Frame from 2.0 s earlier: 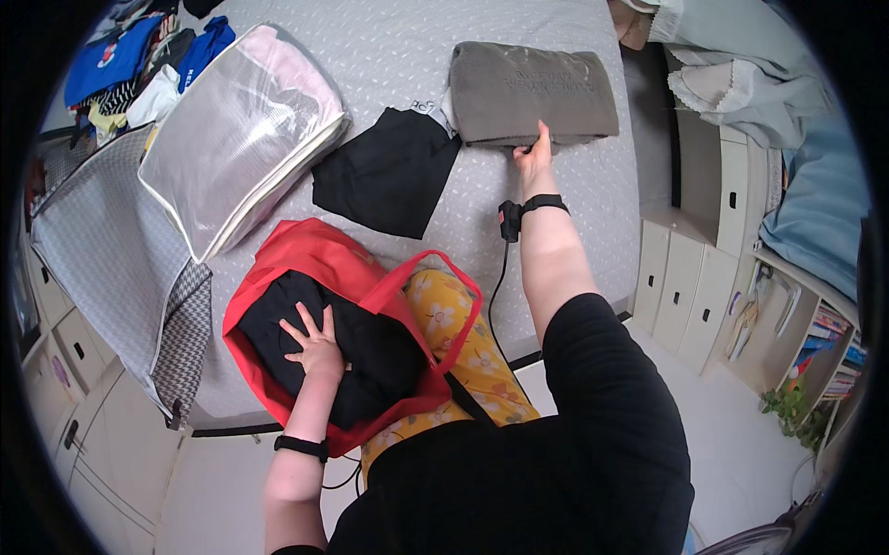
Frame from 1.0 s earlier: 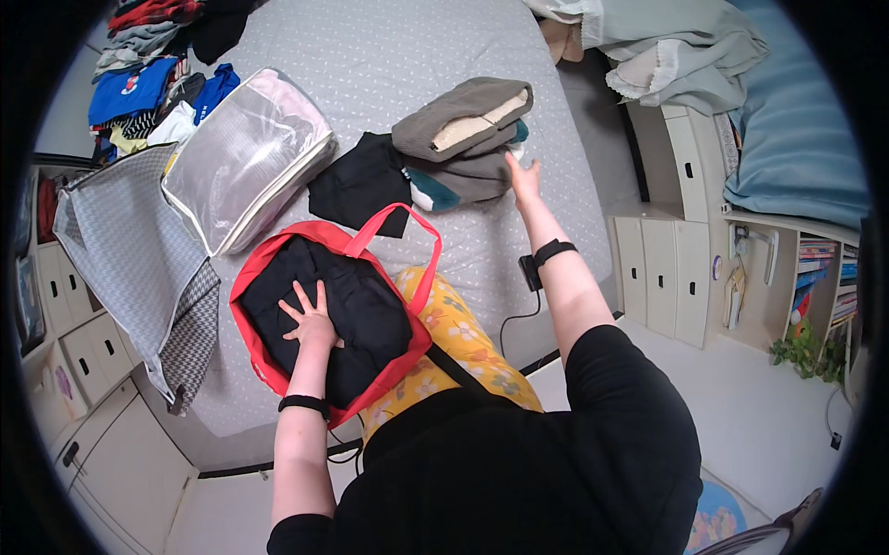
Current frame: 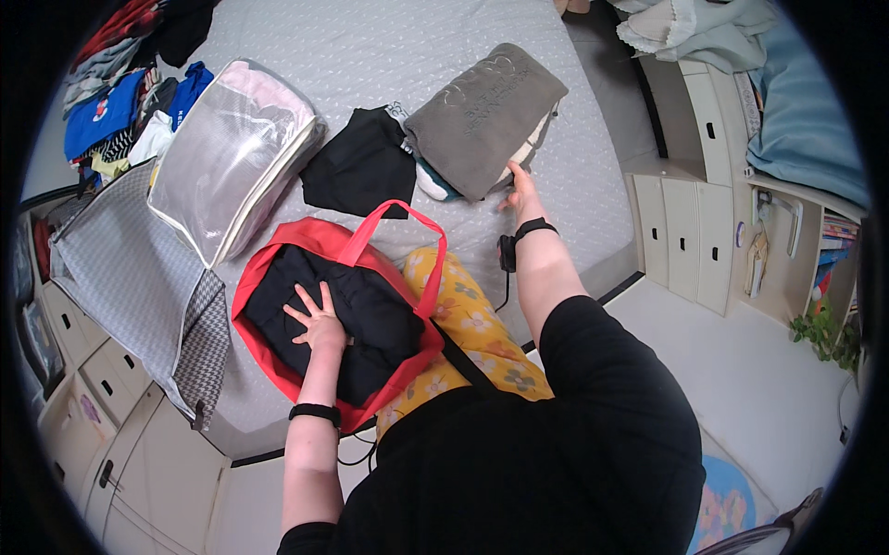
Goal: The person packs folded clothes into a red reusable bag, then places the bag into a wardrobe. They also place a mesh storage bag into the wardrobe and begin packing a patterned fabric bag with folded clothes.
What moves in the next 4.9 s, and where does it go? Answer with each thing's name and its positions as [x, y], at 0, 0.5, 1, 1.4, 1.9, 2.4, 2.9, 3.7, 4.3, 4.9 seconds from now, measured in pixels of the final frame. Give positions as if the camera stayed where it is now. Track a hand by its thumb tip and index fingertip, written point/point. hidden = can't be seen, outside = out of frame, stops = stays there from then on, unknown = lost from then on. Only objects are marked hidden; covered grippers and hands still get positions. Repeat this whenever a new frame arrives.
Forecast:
stack of folded gray fleece clothes: [483, 122] [474, 101] [420, 117] [424, 119] [422, 99] [411, 129] [300, 424] [299, 335] [302, 348] [296, 350]
red reusable tote bag: [335, 319] [335, 319] [335, 319] [335, 319] [335, 319] [335, 319] [346, 420] [349, 358] [361, 345] [353, 334]
left hand: [347, 342]/[322, 281] [348, 338]/[322, 276] [347, 342]/[322, 279] [347, 342]/[322, 284] [345, 336]/[323, 275] [348, 327]/[326, 287] [237, 386]/[275, 336] [275, 373]/[290, 351] [340, 393]/[320, 383] [363, 366]/[383, 371]
right hand: [504, 159]/[518, 168] [502, 103]/[507, 99] [444, 142]/[449, 137] [451, 150]/[458, 153] [459, 89]/[457, 79] [733, 110]/[636, 35] [372, 407]/[344, 390] [348, 325]/[340, 297] [345, 311]/[327, 276] [396, 371]/[323, 378]

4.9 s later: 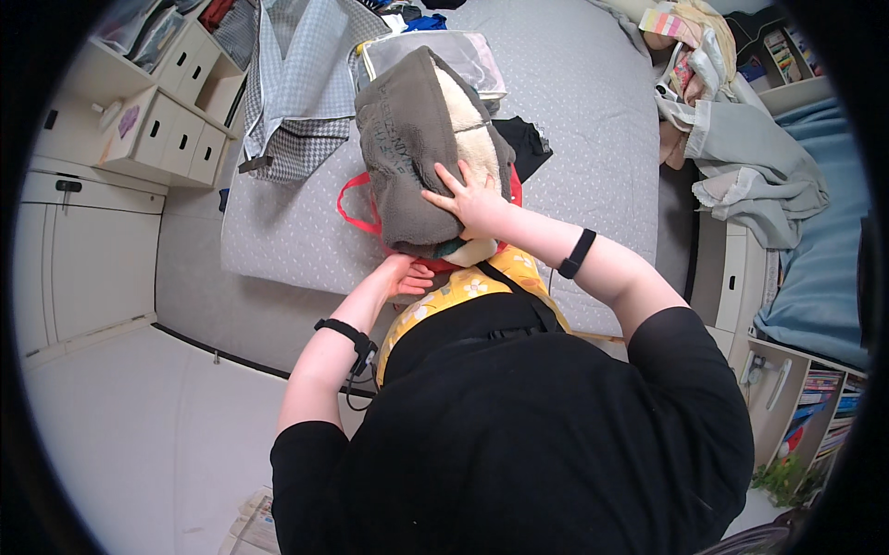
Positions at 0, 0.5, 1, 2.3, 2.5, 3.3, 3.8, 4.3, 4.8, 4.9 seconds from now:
stack of folded gray fleece clothes: [431, 157] [430, 154] [429, 157] [431, 173] [425, 174] [443, 189] [445, 189] [454, 193] [459, 206] [465, 190]
red reusable tote bag: [438, 215] [441, 217] [438, 222] [458, 203] [458, 203] [466, 192] [447, 200] [444, 202] [465, 181] [466, 179]
left hand: [417, 251]/[426, 269] [423, 262]/[426, 279] [434, 270]/[438, 290] [404, 127]/[394, 102] [390, 123]/[385, 61] [432, 163]/[434, 117] [438, 183]/[447, 135] [449, 199]/[462, 149] [471, 183]/[474, 141] [473, 171]/[475, 134]
right hand: [471, 237]/[423, 194] [442, 212]/[416, 190] [436, 215]/[414, 196] [560, 188]/[552, 190] [549, 178]/[542, 183] [534, 179]/[546, 153] [509, 148]/[512, 149] [489, 134]/[495, 135] [455, 128]/[452, 107] [436, 173]/[440, 114]

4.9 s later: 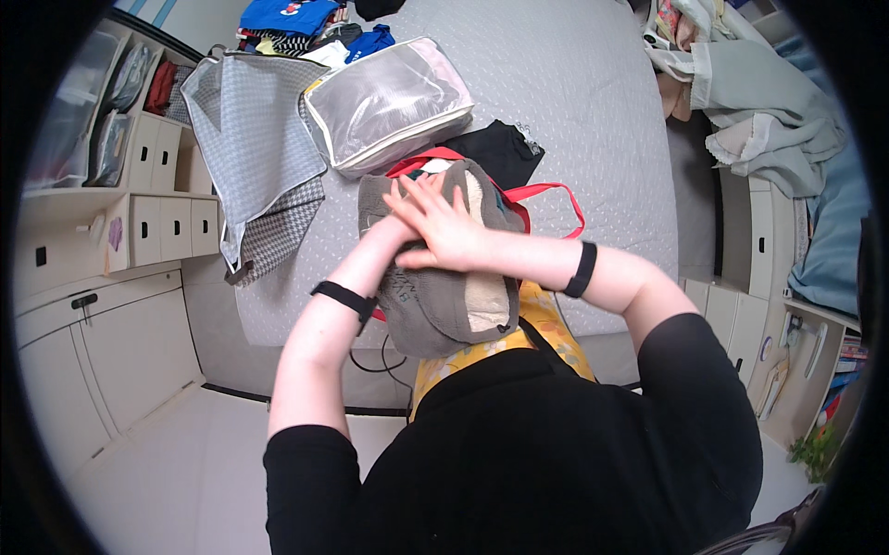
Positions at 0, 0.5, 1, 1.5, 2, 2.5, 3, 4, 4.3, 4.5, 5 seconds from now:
stack of folded gray fleece clothes: [444, 264] [429, 257] [440, 254] [439, 250] [418, 272] [419, 248] [414, 245] [413, 244] [410, 266] stops
red reusable tote bag: [447, 239] [444, 243] [444, 237] [441, 234] [445, 236] [426, 247] [419, 240] [417, 244] stops
left hand: [453, 229]/[447, 181] [387, 204]/[387, 194] [395, 199]/[394, 190] [390, 279]/[390, 280] [392, 312]/[397, 321] [325, 302]/[339, 318] [328, 306]/[299, 288] [423, 334]/[423, 325] [412, 332]/[408, 328] [414, 334]/[409, 326] [404, 354]/[411, 350]
right hand: [406, 265]/[391, 197] [450, 264]/[404, 217] [464, 284]/[412, 254] [447, 268]/[400, 238] [471, 301]/[422, 293] [445, 279]/[405, 273] [421, 274]/[394, 269] [439, 293]/[425, 287] [460, 325]/[436, 302] [490, 311]/[484, 302] [494, 317]/[498, 308]

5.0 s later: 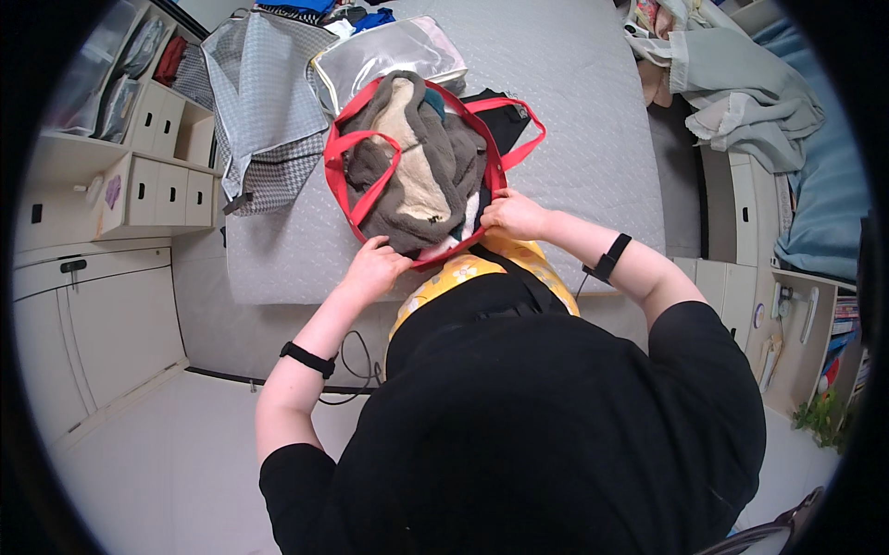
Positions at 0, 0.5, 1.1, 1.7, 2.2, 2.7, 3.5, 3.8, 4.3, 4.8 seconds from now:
stack of folded gray fleece clothes: [413, 166] [418, 161] [423, 178] [426, 180] [423, 171] [403, 181] [419, 165] [420, 164] [425, 167] [432, 175]
red reusable tote bag: [414, 171] [419, 170] [428, 166] [425, 173] [420, 179] [430, 135] [427, 167] stops
left hand: [398, 271]/[406, 266] [389, 183]/[372, 109] [446, 195]/[433, 139] [451, 192]/[436, 146] [448, 189]/[440, 134] [426, 187]/[426, 151] [414, 162]/[401, 132] [411, 248]/[402, 186] [427, 251]/[439, 201] [441, 253]/[447, 205]
right hand: [488, 237]/[492, 229] [454, 148]/[462, 115] [430, 105]/[434, 103] [365, 116]/[355, 113] [496, 166]/[493, 150] [443, 162]/[437, 163] [428, 221]/[394, 188] [444, 210]/[420, 173] [456, 222]/[418, 190] [458, 224]/[427, 198]

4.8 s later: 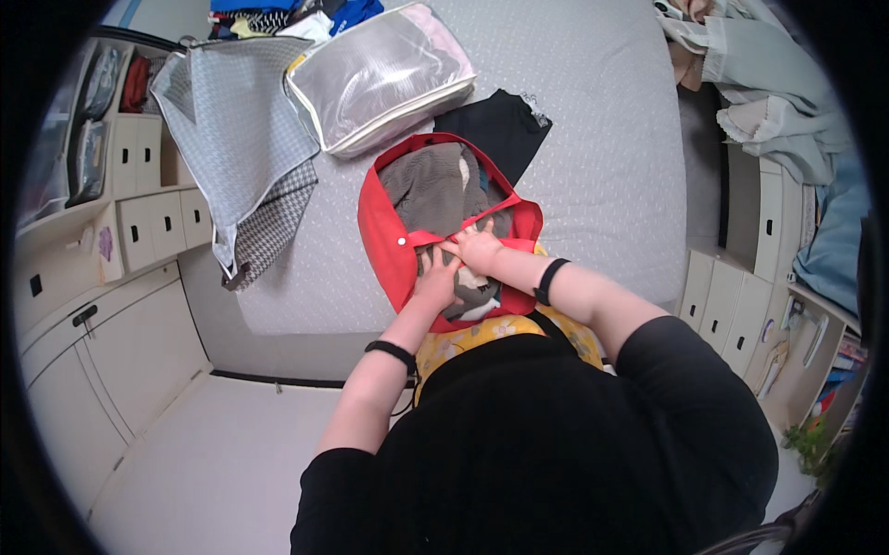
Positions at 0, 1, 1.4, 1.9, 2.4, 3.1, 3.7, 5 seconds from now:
stack of folded gray fleece clothes: [444, 222] [421, 224] [421, 224] [421, 224] [421, 224] [421, 224] [421, 224] [384, 267]
red reusable tote bag: [447, 232] [420, 267] [423, 256] [431, 247] [436, 248] [436, 243] [433, 239] [400, 286]
left hand: [457, 306]/[462, 251] [439, 299]/[439, 271] [402, 272]/[401, 284] [401, 233]/[405, 239] [426, 269]/[442, 263] [431, 256]/[437, 247] [414, 242]/[404, 239] [393, 311]/[385, 306]
right hand: [474, 272]/[440, 243] [402, 327]/[362, 281] [429, 295]/[408, 246] [469, 291]/[452, 268] [453, 247]/[448, 202] [433, 248]/[426, 219] [435, 281]/[441, 265] [504, 295]/[508, 264]

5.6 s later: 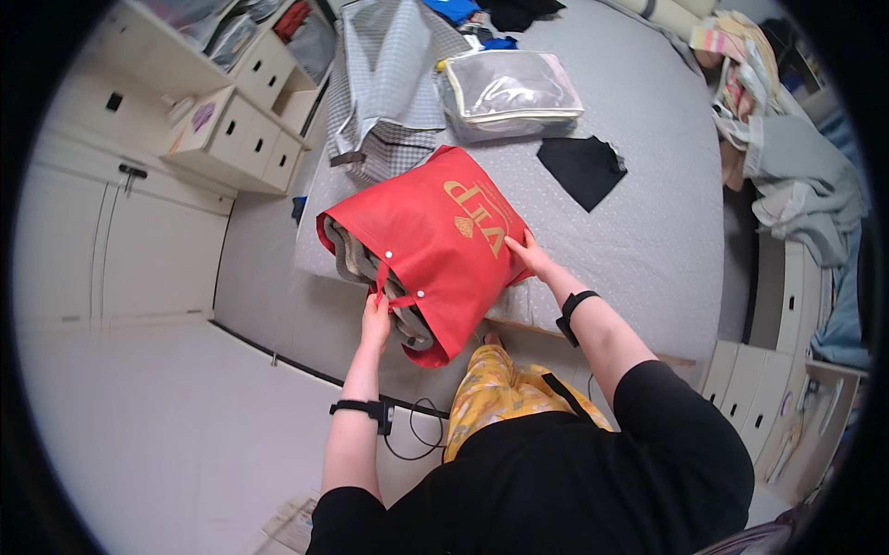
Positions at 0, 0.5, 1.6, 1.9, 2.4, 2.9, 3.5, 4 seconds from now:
stack of folded gray fleece clothes: [372, 275] [341, 297] hidden hidden hidden hidden hidden hidden
red reusable tote bag: [431, 250] [406, 259] [385, 259] [372, 255] [301, 266] [228, 248] [221, 205] [233, 159]
left hand: [384, 294]/[389, 295] [353, 288]/[362, 288] [330, 291]/[341, 301] [324, 279]/[324, 291] [267, 262]/[279, 267] [197, 257]/[205, 258] [191, 218]/[197, 221] [211, 162]/[218, 166]
right hand: [504, 240]/[525, 228] [492, 242]/[501, 234] [481, 250]/[484, 253] [447, 242]/[456, 247] [345, 276]/[358, 280] [273, 246]/[284, 251] [245, 200]/[253, 205] [246, 162]/[251, 167]

